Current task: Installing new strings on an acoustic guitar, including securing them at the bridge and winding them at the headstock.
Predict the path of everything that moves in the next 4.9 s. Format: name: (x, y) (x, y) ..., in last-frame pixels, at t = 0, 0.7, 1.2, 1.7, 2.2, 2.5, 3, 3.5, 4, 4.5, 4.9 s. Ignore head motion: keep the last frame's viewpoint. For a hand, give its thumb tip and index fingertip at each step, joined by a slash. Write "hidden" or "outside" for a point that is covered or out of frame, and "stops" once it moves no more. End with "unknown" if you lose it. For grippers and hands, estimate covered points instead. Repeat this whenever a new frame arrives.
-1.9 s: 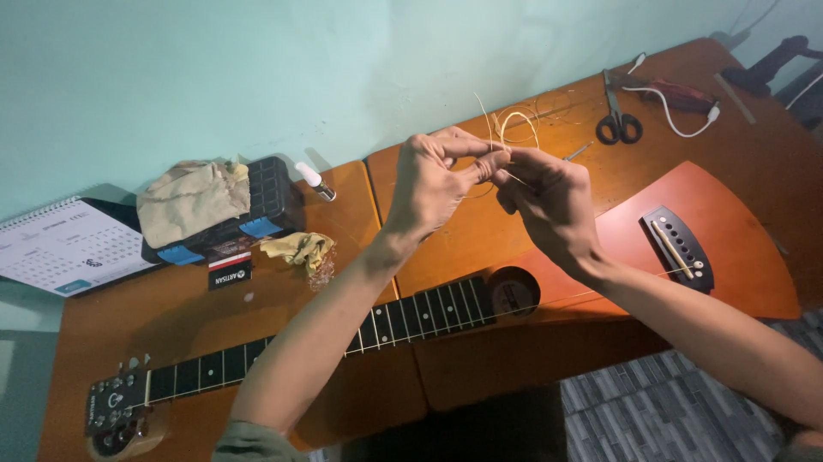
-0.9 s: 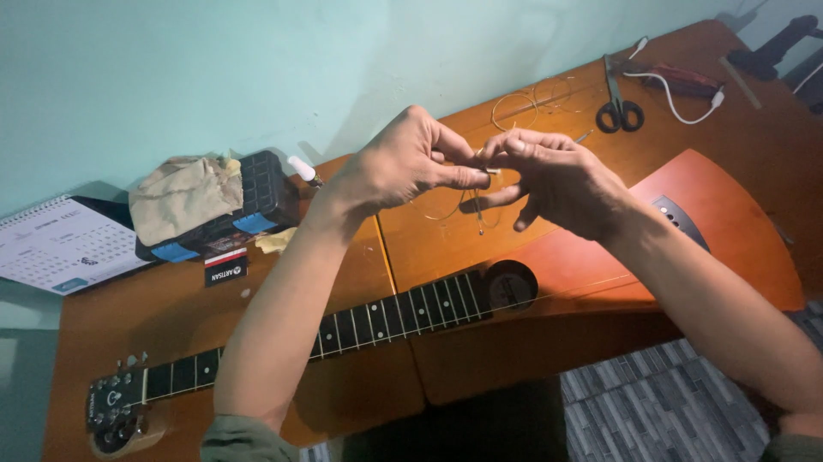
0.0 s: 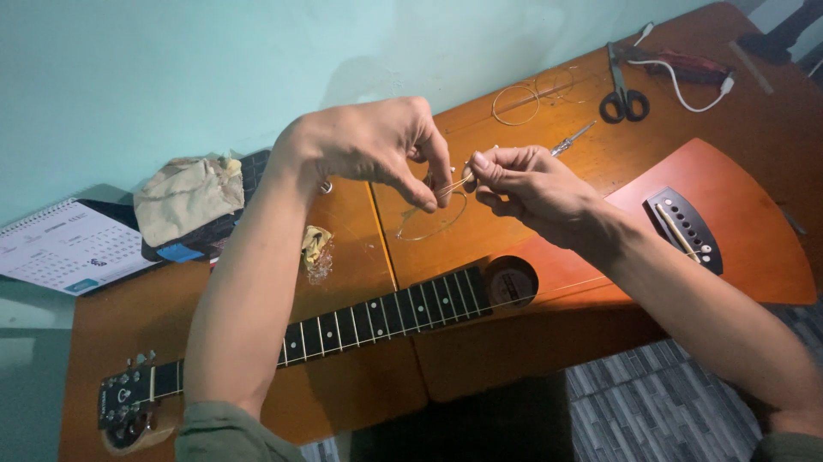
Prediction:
thin brass guitar string: (432, 212) (426, 158) (442, 142) (458, 148) (402, 150) (419, 175) (426, 178) stops
brass guitar string: (453, 187) (458, 171) (477, 150) (492, 145) (519, 122) (547, 147) (478, 248) (371, 457) outside outside outside
left hand: (442, 211)/(456, 208) (465, 164)/(462, 161) (482, 143)/(479, 142) (480, 133)/(488, 129) (402, 106)/(402, 113) (431, 145)/(415, 147) (479, 326)/(436, 272) outside outside outside outside/(289, 455)
right hand: (470, 154)/(468, 180) (496, 132)/(482, 139) (482, 121)/(472, 119) (489, 111)/(481, 111) (560, 82)/(549, 98) (588, 118)/(587, 124) (532, 236)/(519, 221) (402, 401)/(404, 386) (334, 450)/(325, 419) outside/(301, 430) outside

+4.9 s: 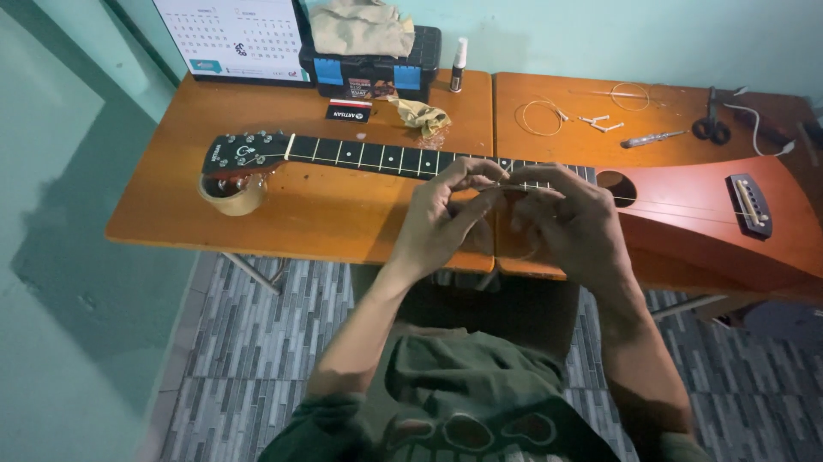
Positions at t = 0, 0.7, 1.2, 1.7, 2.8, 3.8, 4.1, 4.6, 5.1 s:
brass guitar string: (507, 221) (514, 234) (504, 220) (519, 206) (525, 213) (517, 178) (529, 196) (513, 213) (526, 201)
left hand: (495, 191)/(501, 170) (509, 209)/(509, 187) (468, 219)/(492, 205) (489, 197)/(504, 181) (527, 207)/(534, 211) (484, 174)/(497, 192) (517, 197)/(522, 226) (517, 205)/(510, 232) (497, 186)/(504, 213)
right hand: (522, 202)/(506, 184) (518, 197)/(515, 192) (534, 181)/(527, 177) (568, 178)/(582, 158) (519, 218)/(509, 195) (532, 213)/(523, 196) (543, 179)/(572, 151) (557, 202)/(583, 200) (564, 166)/(561, 162)

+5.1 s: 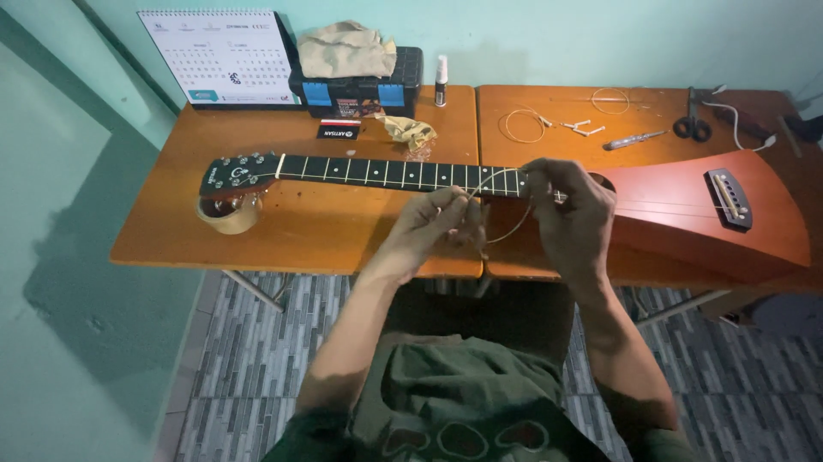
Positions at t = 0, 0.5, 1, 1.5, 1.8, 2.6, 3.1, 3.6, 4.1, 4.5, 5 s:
brass guitar string: (498, 205) (481, 185) (481, 216) (490, 223) (490, 211) (486, 189) (497, 237) (492, 245) (489, 233) (475, 211) (480, 199)
left hand: (467, 192)/(476, 218) (448, 180)/(467, 187) (466, 198)/(476, 215) (468, 205)/(481, 228) (457, 203)/(474, 222) (446, 189)/(466, 201) (468, 217)/(479, 243) (473, 220)/(482, 244) (463, 224)/(481, 223) (455, 205)/(469, 217) (471, 220)/(478, 182)
right hand: (534, 171)/(530, 167) (505, 234)/(498, 225) (529, 191)/(548, 167) (514, 189)/(504, 173) (522, 179)/(514, 167) (501, 251)/(495, 239) (545, 188)/(536, 146) (513, 235)/(512, 211) (525, 215)/(524, 204) (528, 231)/(524, 224) (484, 258)/(498, 174)

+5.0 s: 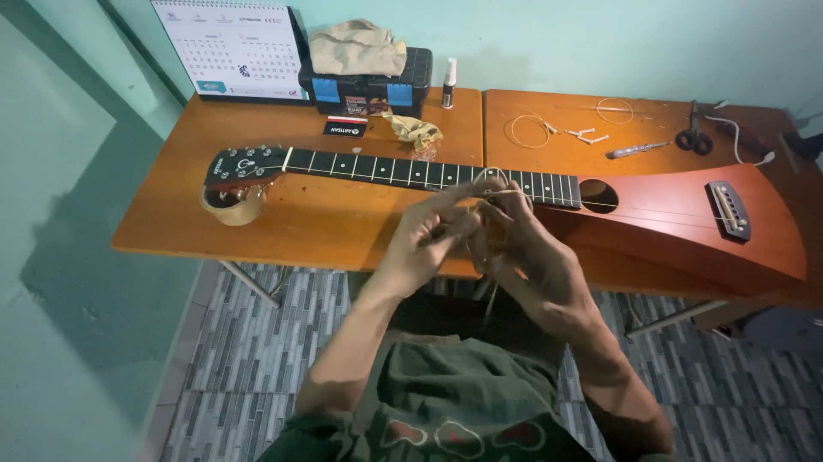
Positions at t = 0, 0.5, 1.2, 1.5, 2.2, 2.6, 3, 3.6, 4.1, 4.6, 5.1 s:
brass guitar string: (489, 201) (490, 243) (490, 251) (492, 261) (501, 259) (500, 265) (496, 255) (502, 265) (499, 274) (497, 275) (483, 245)
left hand: (479, 221)/(487, 184) (477, 228)/(480, 148) (484, 237)/(504, 209) (484, 243)/(508, 215) (482, 238)/(479, 231) (487, 231)/(479, 232) (479, 225)/(466, 210) (489, 244)/(475, 217) (493, 262)/(480, 223) (483, 262)/(492, 229) (470, 230)/(467, 191)
right hand: (492, 259)/(509, 177) (494, 255)/(490, 233) (509, 235)/(498, 221) (510, 246)/(490, 234) (525, 226)/(516, 210) (522, 247)/(489, 242) (519, 231)/(512, 211) (504, 249)/(504, 255) (512, 248)/(510, 269) (509, 243)/(498, 249) (514, 246)/(498, 207)

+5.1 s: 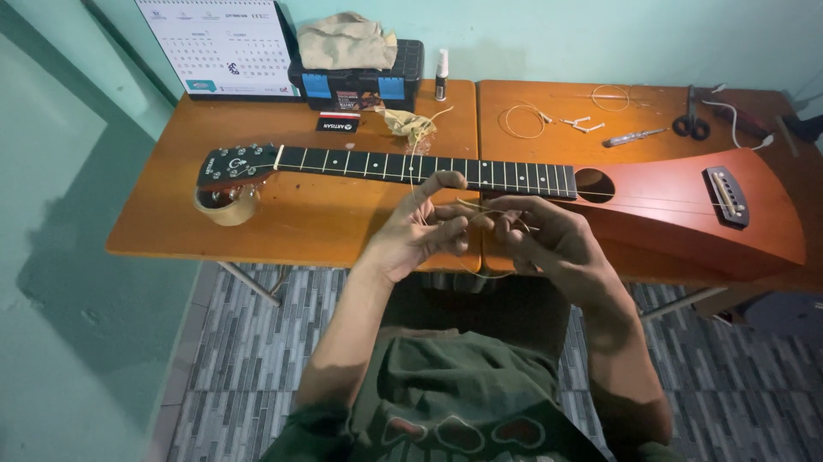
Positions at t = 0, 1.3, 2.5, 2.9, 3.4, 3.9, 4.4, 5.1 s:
brass guitar string: (478, 237) (474, 229) (472, 229) (477, 225) (454, 181) (461, 176) (357, 88) (405, 57)
left hand: (464, 223)/(460, 182) (468, 214)/(457, 182) (463, 204)/(447, 186) (455, 193)/(442, 183) (415, 162)/(400, 175) (418, 173)/(400, 181) (322, 156)/(317, 143) (327, 162)/(318, 147)
right hand: (509, 237)/(492, 198) (500, 215)/(490, 194) (505, 203)/(493, 180) (510, 192)/(500, 159) (534, 227)/(629, 173) (499, 203)/(481, 197) (573, 177)/(542, 154) (452, 275)/(456, 218)

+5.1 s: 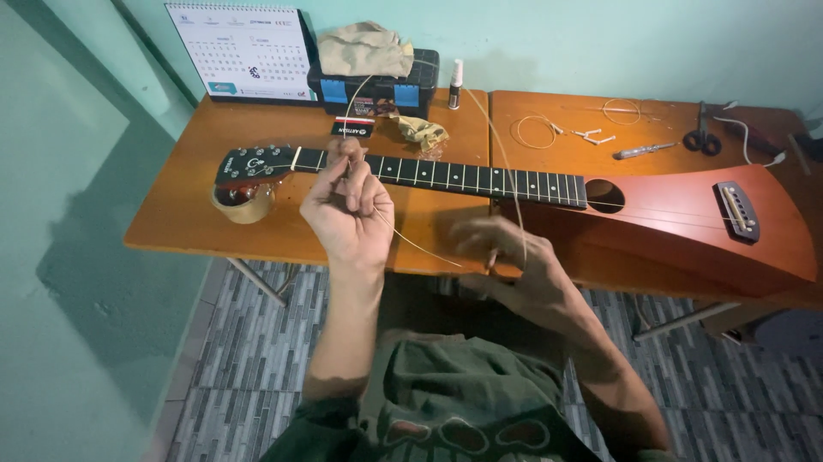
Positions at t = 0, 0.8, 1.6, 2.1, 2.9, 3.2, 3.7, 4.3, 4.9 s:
brass guitar string: (424, 64) (397, 104) (444, 191) (450, 179) (443, 173) (450, 168) (459, 164) (472, 217) (446, 123)
left hand: (345, 163)/(338, 148) (339, 164)/(329, 153) (444, 208)/(406, 162) (461, 231)/(478, 232) (475, 228)/(484, 234) (473, 220)/(484, 229) (481, 235)/(489, 246) (404, 214)/(415, 215) (348, 95)/(344, 91)
right hand: (463, 276)/(469, 221) (436, 298)/(439, 264) (493, 228)/(486, 231) (499, 232)/(495, 225) (494, 231)/(490, 239) (493, 232)/(493, 234) (498, 239)/(494, 246) (585, 207)/(575, 219) (573, 156)/(568, 158)

